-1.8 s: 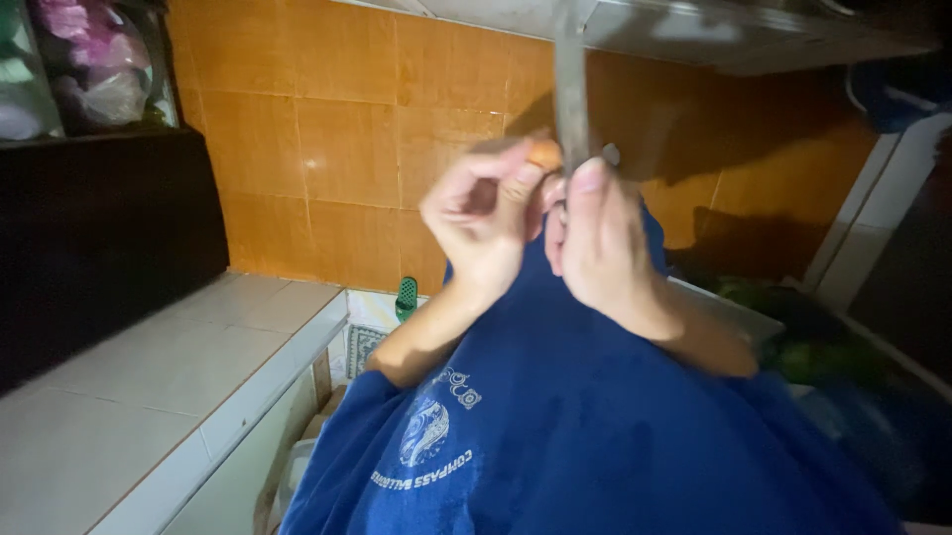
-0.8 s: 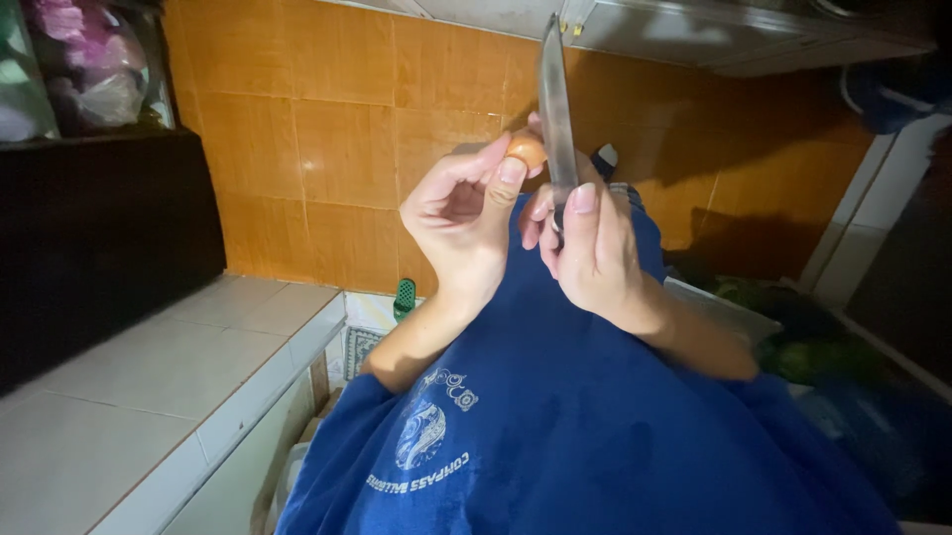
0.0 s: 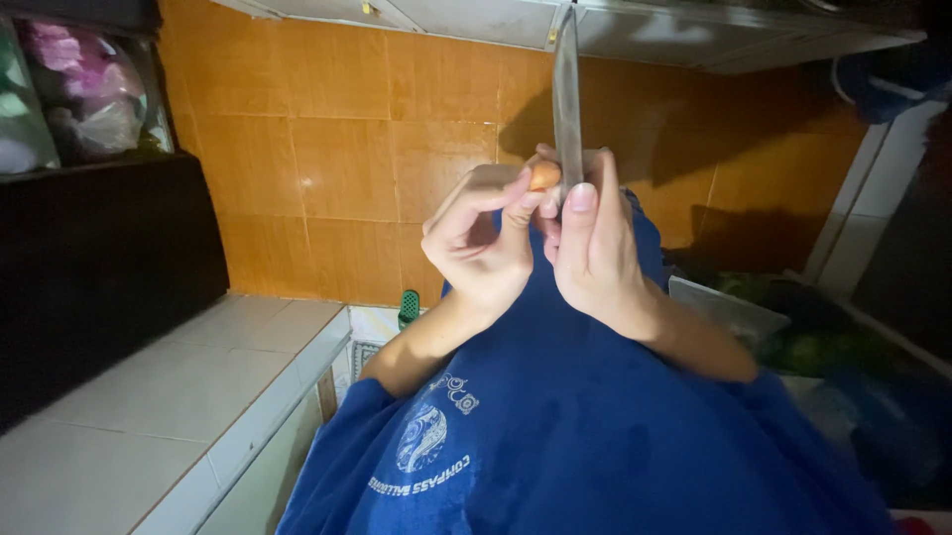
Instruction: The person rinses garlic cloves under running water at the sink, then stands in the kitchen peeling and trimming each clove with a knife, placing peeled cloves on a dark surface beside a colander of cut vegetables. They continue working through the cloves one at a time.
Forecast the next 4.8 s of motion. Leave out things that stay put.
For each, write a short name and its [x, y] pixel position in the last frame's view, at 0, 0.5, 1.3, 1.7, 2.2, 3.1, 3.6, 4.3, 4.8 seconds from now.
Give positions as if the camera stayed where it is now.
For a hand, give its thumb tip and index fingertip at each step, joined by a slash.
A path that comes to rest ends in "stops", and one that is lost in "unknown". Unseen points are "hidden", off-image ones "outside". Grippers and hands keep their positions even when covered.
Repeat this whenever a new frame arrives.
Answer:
black-handled kitchen knife: [568, 134] [640, 127] outside outside outside outside outside outside outside
round garlic clove: [543, 175] [620, 197] outside outside [943, 277] [902, 116] [906, 99] outside outside
left hand: [535, 190]/[526, 181] [596, 192]/[597, 205] outside outside [919, 304]/outside [868, 130]/[923, 106] [868, 108]/[912, 100] outside outside
right hand: [580, 190]/[549, 182] [659, 173]/[622, 198] outside outside outside outside outside outside outside

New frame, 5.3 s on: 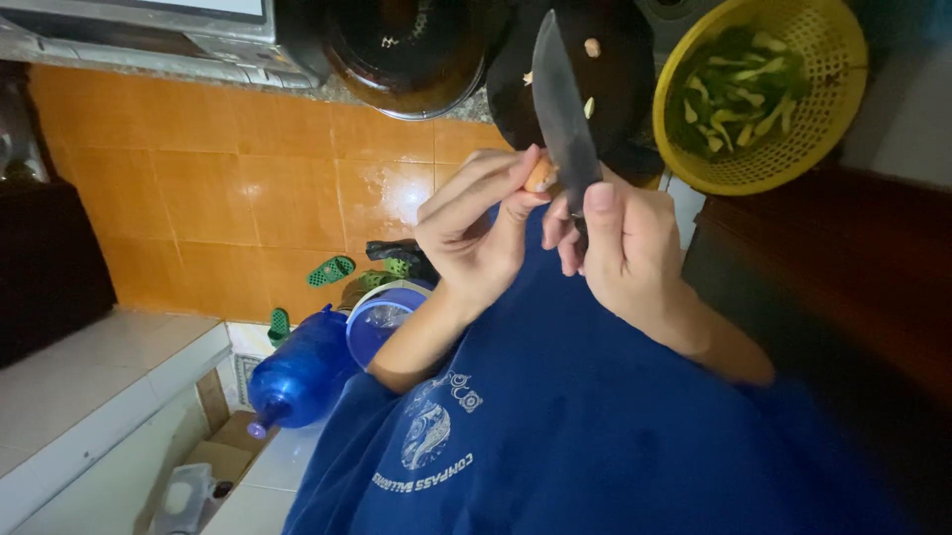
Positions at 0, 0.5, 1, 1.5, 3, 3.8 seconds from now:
black-handled kitchen knife: [570, 141] [564, 139] [552, 147] [614, 121] [731, 94] outside
round garlic clove: [540, 175] [546, 185] [542, 184] [547, 187] [566, 116] [618, 46]
left hand: [542, 188]/[531, 152] [540, 190]/[539, 168] [539, 188]/[536, 163] [534, 185]/[539, 169] [547, 128]/[571, 100] [606, 59]/[618, 39]
right hand: [599, 183]/[546, 189] [586, 174]/[550, 185] [581, 181]/[568, 219] [601, 158]/[558, 151] [661, 92]/[653, 113] outside

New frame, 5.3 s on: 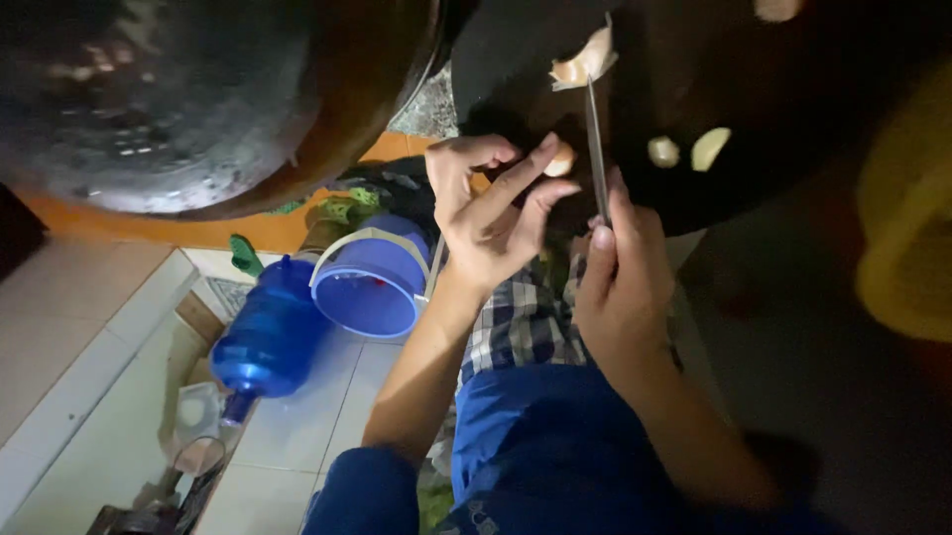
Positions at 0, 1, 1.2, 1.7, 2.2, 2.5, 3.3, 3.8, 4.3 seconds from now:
black-handled kitchen knife: [598, 175] [591, 177] [585, 174] [595, 166] [586, 170] [582, 177] [655, 210] [677, 217] [711, 201]
round garlic clove: [558, 159] [571, 162] [570, 163] [580, 175] [579, 179] [573, 185] [578, 188] [574, 271] [553, 261]
left hand: [574, 189]/[550, 146] [569, 172]/[567, 155] [567, 176]/[562, 159] [574, 185]/[573, 166] [574, 186]/[573, 177] [572, 188]/[571, 182] [577, 201]/[572, 182] [565, 285]/[571, 249] [555, 281]/[558, 253]
right hand: [601, 230]/[614, 173] [584, 224]/[623, 176] [580, 224]/[603, 207] [579, 214]/[600, 222] [576, 217]/[594, 229] [582, 226]/[596, 238] [643, 245]/[658, 241] [612, 262]/[601, 256] [643, 226]/[627, 225]

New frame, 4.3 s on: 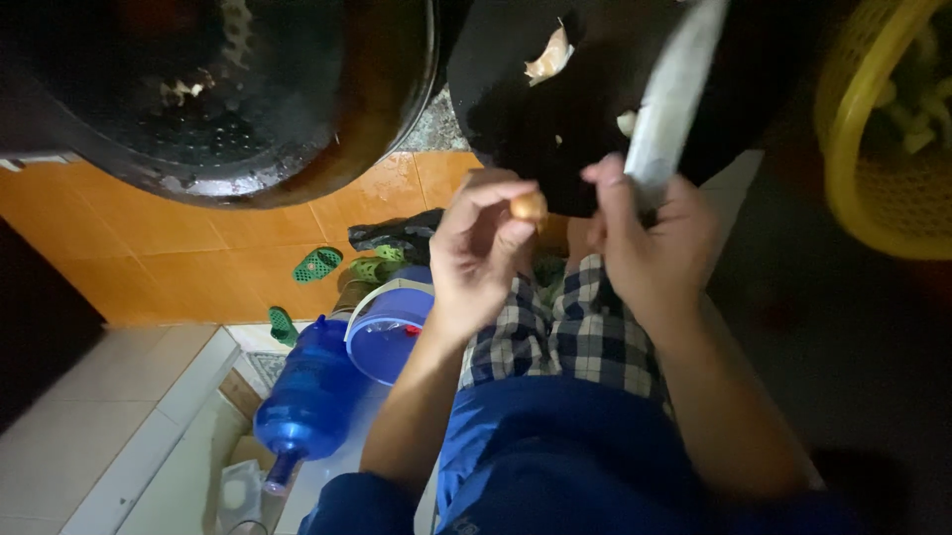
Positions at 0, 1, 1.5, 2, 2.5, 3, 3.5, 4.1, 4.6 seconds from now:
black-handled kitchen knife: [656, 149] outside outside outside hidden hidden outside outside outside
round garlic clove: [528, 205] [603, 122] [815, 83] outside outside outside outside outside outside
left hand: [532, 223]/[530, 196] [605, 139]/[600, 102] [799, 120]/[809, 44] outside outside outside outside outside outside
right hand: [603, 176]/[595, 184] outside unknown

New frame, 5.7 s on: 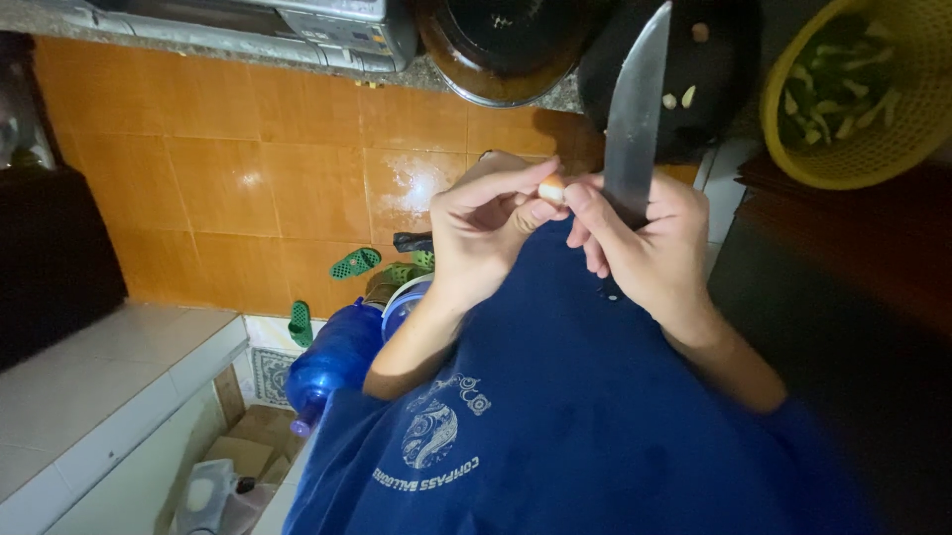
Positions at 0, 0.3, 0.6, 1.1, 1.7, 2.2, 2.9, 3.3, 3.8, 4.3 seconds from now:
black-handled kitchen knife: [629, 163] [643, 157] [639, 155] [605, 143] [696, 144] [733, 146] [721, 136] [780, 119] outside outside
round garlic clove: [552, 190] [560, 187] [553, 189] [558, 190] [630, 199] [599, 186] [603, 157] [645, 125] outside outside
left hand: [552, 210]/[550, 165] [557, 205]/[557, 161] [550, 205]/[549, 174] [565, 210]/[560, 171] [574, 203]/[587, 157] [597, 209]/[601, 168] [600, 174]/[604, 130] [618, 134]/[647, 104] outside outside
right hand: [578, 190]/[573, 192] [585, 184]/[575, 186] [575, 192]/[570, 189] [571, 191]/[570, 199] [641, 169]/[636, 171] [657, 169]/[658, 169] [650, 150]/[645, 146] [696, 111]/[702, 94] outside outside

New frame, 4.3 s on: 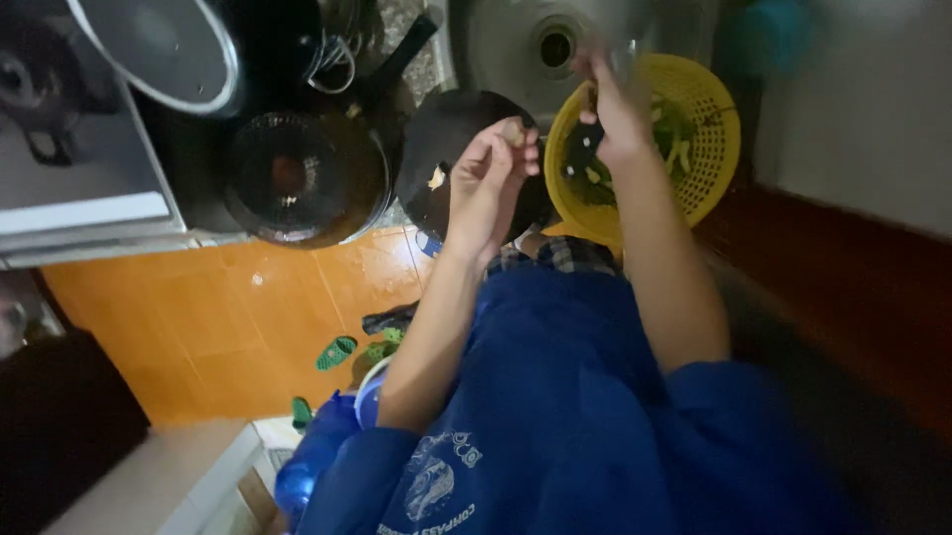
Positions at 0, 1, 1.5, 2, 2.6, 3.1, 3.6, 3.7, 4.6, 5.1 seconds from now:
black-handled kitchen knife: [620, 71] [339, 413] [297, 432] [321, 419] [396, 316] [477, 239] [584, 105] [597, 64] [570, 156] [489, 255]
round garlic clove: [513, 134] [289, 413] [296, 406] [332, 392] [391, 337] [439, 259] [518, 139] [521, 122] [487, 198] [421, 299]
left hand: [500, 140]/[522, 126] [306, 441]/[276, 399] [309, 431]/[287, 392] [356, 409]/[331, 390] [406, 347]/[384, 336] [431, 270]/[435, 243] [502, 145]/[512, 127] [516, 133]/[517, 106] [496, 209]/[484, 181] [430, 304]/[417, 287]
right hand: [600, 46]/[587, 50] [342, 455]/[333, 357] [302, 459]/[299, 370] [324, 437]/[317, 366] [415, 341]/[408, 331] [493, 255]/[474, 274] [583, 92]/[554, 107] [567, 64]/[564, 83] [510, 197]/[508, 181] [439, 286]/[441, 285]

